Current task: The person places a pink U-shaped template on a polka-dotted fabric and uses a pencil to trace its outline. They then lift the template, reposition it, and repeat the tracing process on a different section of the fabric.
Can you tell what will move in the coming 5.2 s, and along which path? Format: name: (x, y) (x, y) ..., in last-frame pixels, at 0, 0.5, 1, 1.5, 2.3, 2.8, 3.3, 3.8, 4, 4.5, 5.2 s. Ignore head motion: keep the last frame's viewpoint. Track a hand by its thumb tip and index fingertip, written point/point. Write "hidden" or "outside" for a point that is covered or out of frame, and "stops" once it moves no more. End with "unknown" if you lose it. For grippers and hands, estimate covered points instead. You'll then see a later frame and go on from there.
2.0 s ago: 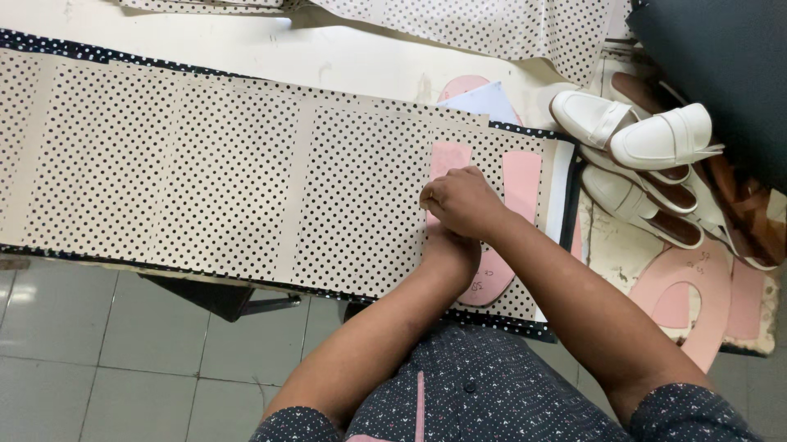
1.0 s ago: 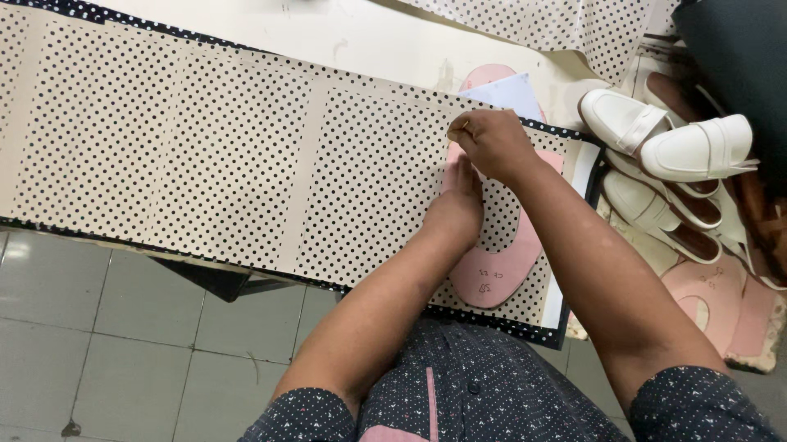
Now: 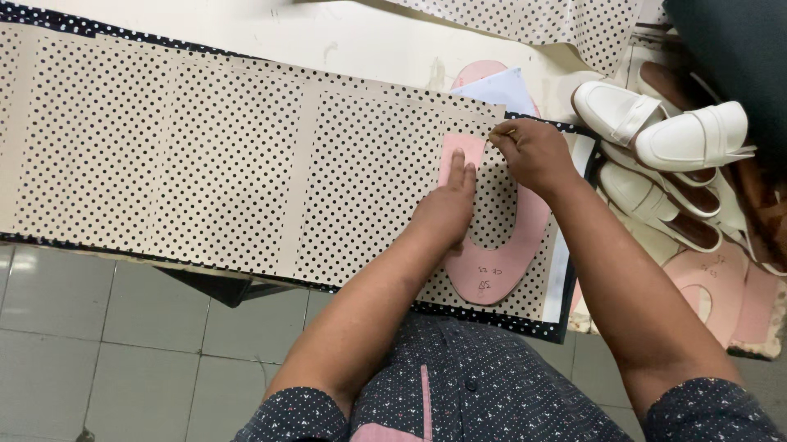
thin yellow pencil: (505, 135) (490, 181) (484, 225) (509, 237) (524, 214) (527, 170) (524, 146) (527, 146) (530, 145) (563, 148) (554, 221)
left hand: (444, 249)/(467, 164) (452, 248)/(463, 180) (455, 246)/(457, 194) (458, 228)/(460, 201) (478, 251)/(498, 234) (455, 242)/(512, 206) (470, 227)/(522, 189) (467, 228)/(522, 190) (466, 224)/(522, 190) (464, 229)/(529, 201) (474, 254)/(514, 236)
right hand: (491, 139)/(495, 135) (481, 185)/(482, 180) (478, 229)/(475, 224) (497, 240)/(497, 238) (515, 217)/(516, 215) (515, 171)/(517, 169) (516, 148)/(516, 147) (517, 146)/(517, 144) (520, 146)/(520, 144) (553, 149)/(553, 146) (545, 223)/(543, 219)

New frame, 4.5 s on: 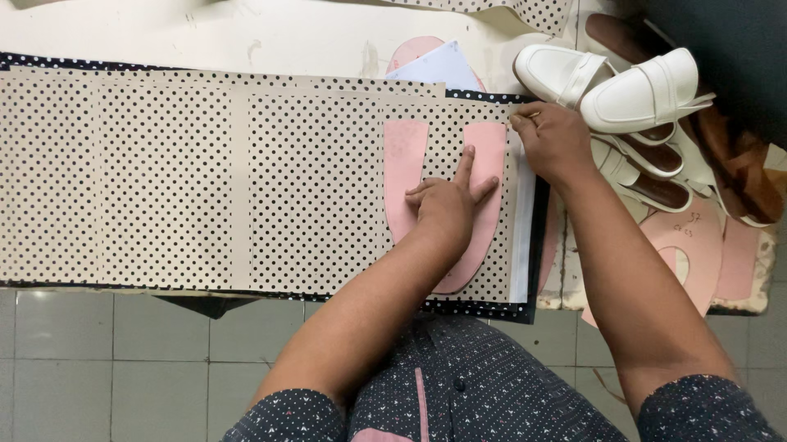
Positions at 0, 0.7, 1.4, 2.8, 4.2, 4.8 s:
thin yellow pencil: (526, 117) (522, 196) (483, 289) (429, 256) (422, 199) (470, 159)
left hand: (432, 215)/(497, 177) (444, 239)/(485, 216) (454, 260)/(463, 195) (429, 229)/(418, 218) (450, 244)/(448, 220) (433, 236)/(436, 219)
right hand: (515, 119)/(516, 116) (512, 199)/(512, 194) (475, 288)/(475, 283) (423, 259)/(421, 251) (411, 207)/(414, 204) (475, 140)/(465, 147)

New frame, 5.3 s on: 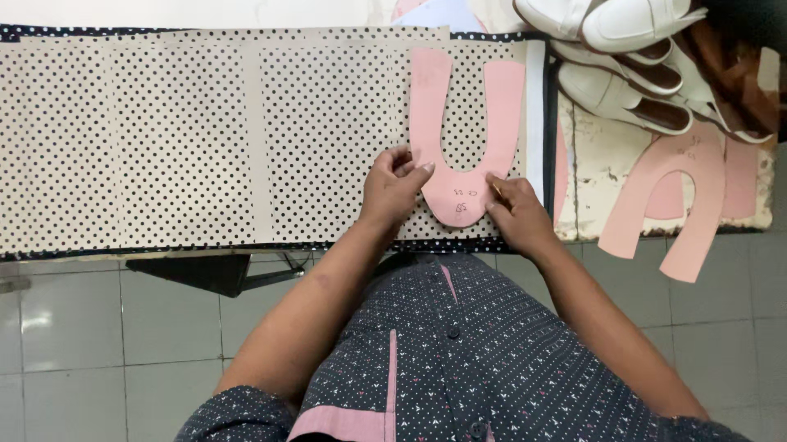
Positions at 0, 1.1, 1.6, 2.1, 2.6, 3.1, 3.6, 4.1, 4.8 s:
pink U-shaped template: (461, 187) (316, 173) (315, 172) (316, 173) (317, 172) (317, 171) (317, 171) (317, 171) (165, 171)
thin yellow pencil: (497, 192) (504, 222) (497, 236) (492, 233) (494, 235) (485, 236) (484, 237) (484, 236) (519, 225)
left hand: (427, 163)/(406, 148) (287, 190)/(290, 189) (286, 190)/(288, 189) (289, 190)/(289, 188) (291, 190)/(291, 187) (289, 188)/(290, 187) (288, 189)/(290, 187) (289, 190)/(290, 189) (148, 194)/(148, 191)
right hand: (489, 205)/(490, 176) (485, 229)/(482, 226) (475, 238)/(475, 234) (469, 236)/(470, 234) (472, 238)/(474, 235) (464, 236)/(465, 234) (467, 238)/(467, 235) (466, 236)/(465, 234) (492, 229)/(497, 226)

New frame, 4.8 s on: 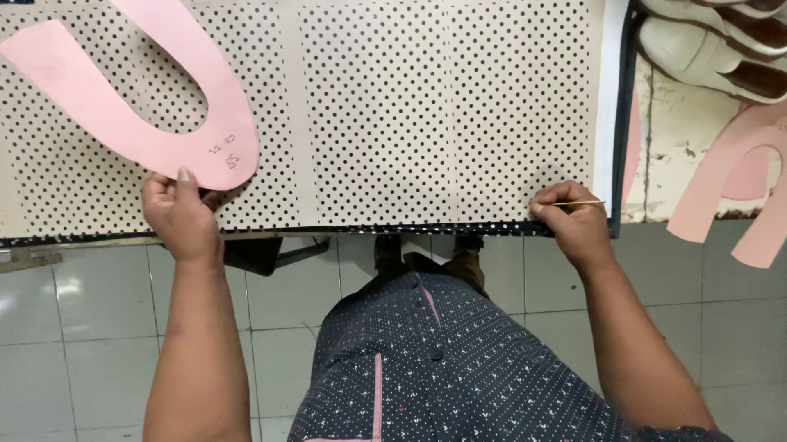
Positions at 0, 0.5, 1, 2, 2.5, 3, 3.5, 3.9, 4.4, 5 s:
pink U-shaped template: (200, 146) (207, 147) (210, 165) (210, 173) (209, 174) (209, 175) (210, 174) (211, 174) (220, 157) (131, 128)
thin yellow pencil: (569, 204) (530, 158) (447, 39) (450, 40) (456, 44) (453, 43) (450, 47) (465, 38) (464, 16) (353, 205)
left hand: (182, 170)/(181, 167) (190, 173)/(145, 157) (194, 192)/(156, 176) (192, 198)/(157, 182) (192, 199)/(157, 183) (192, 199)/(157, 183) (192, 199)/(158, 184) (193, 199)/(158, 183) (198, 179)/(164, 163) (99, 152)/(53, 124)
right hand: (538, 207)/(545, 204) (499, 157)/(502, 153) (419, 49)/(421, 43) (422, 51)/(425, 44) (427, 56)/(432, 49) (424, 56)/(428, 51) (422, 59)/(425, 52) (437, 48)/(440, 44) (429, 15)/(437, 12) (330, 205)/(333, 200)

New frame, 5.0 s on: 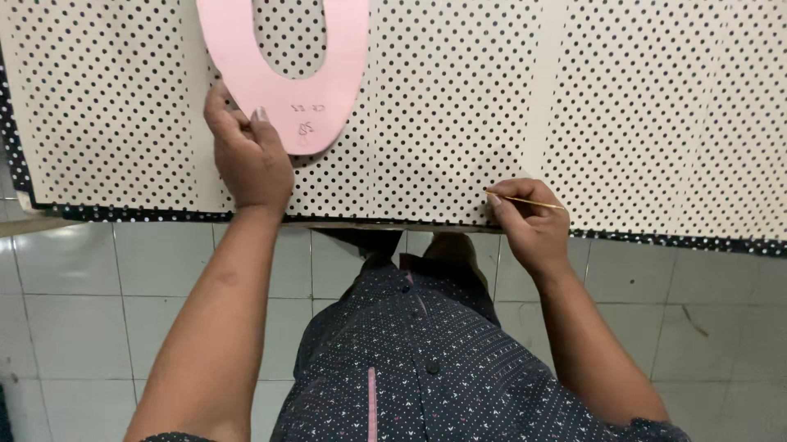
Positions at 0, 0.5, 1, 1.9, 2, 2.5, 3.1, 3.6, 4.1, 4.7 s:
pink U-shaped template: (293, 95) (290, 96) (290, 97) (287, 99) (288, 99) (287, 98) (154, 78) (159, 78) (157, 85) (153, 85)
thin yellow pencil: (526, 201) (511, 238) (495, 235) (491, 237) (496, 235) (511, 215) (490, 192) (371, 30) (374, 6) (363, 8)
left hand: (259, 119)/(218, 84) (258, 120)/(228, 91) (256, 120)/(228, 93) (253, 122)/(226, 95) (254, 124)/(227, 95) (249, 118)/(223, 94) (101, 90)/(80, 70) (99, 83)/(70, 47) (95, 88)/(65, 54) (92, 89)/(61, 52)
right hand: (498, 199)/(500, 194) (483, 231)/(488, 227) (466, 229)/(470, 226) (465, 228)/(468, 224) (469, 230)/(472, 226) (480, 214)/(486, 212) (460, 198)/(464, 195) (344, 32)/(346, 26) (344, 10)/outside (334, 13)/(339, 6)

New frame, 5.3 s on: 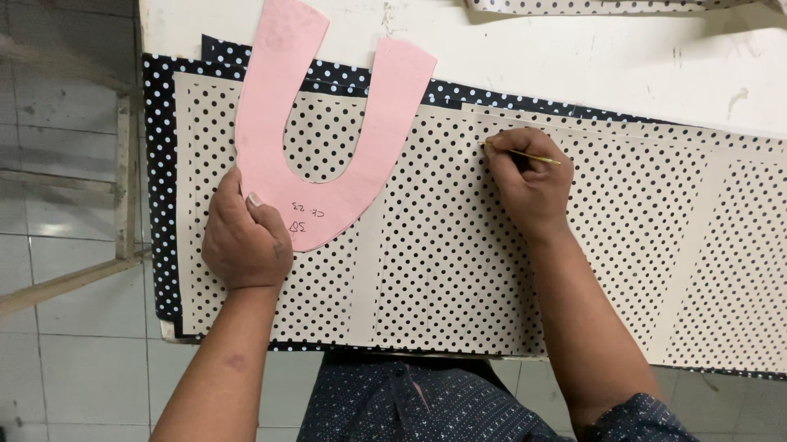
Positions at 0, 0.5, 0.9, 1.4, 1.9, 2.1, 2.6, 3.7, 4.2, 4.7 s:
pink U-shaped template: (307, 198) (309, 196) (318, 184) (328, 183) (331, 186) (335, 185) (333, 186) (335, 182) (306, 176) (361, 215)
thin yellow pencil: (524, 153) (555, 147) (528, 254) (450, 306) (339, 329) (338, 324) (331, 327) (397, 312) (583, 341) outside
left hand: (251, 201)/(229, 169) (255, 200)/(230, 168) (265, 186)/(242, 153) (273, 179)/(258, 150) (279, 178)/(262, 148) (282, 177)/(267, 146) (284, 178)/(264, 144) (283, 180)/(271, 149) (276, 188)/(247, 148) (354, 239)/(342, 216)
right hand: (493, 147)/(497, 146) (519, 138)/(526, 139) (494, 237)/(500, 236) (423, 299)/(427, 294) (316, 324)/(313, 323) (317, 319)/(313, 318) (312, 317)/(309, 321) (375, 311)/(361, 313) (595, 342)/(592, 317) outside

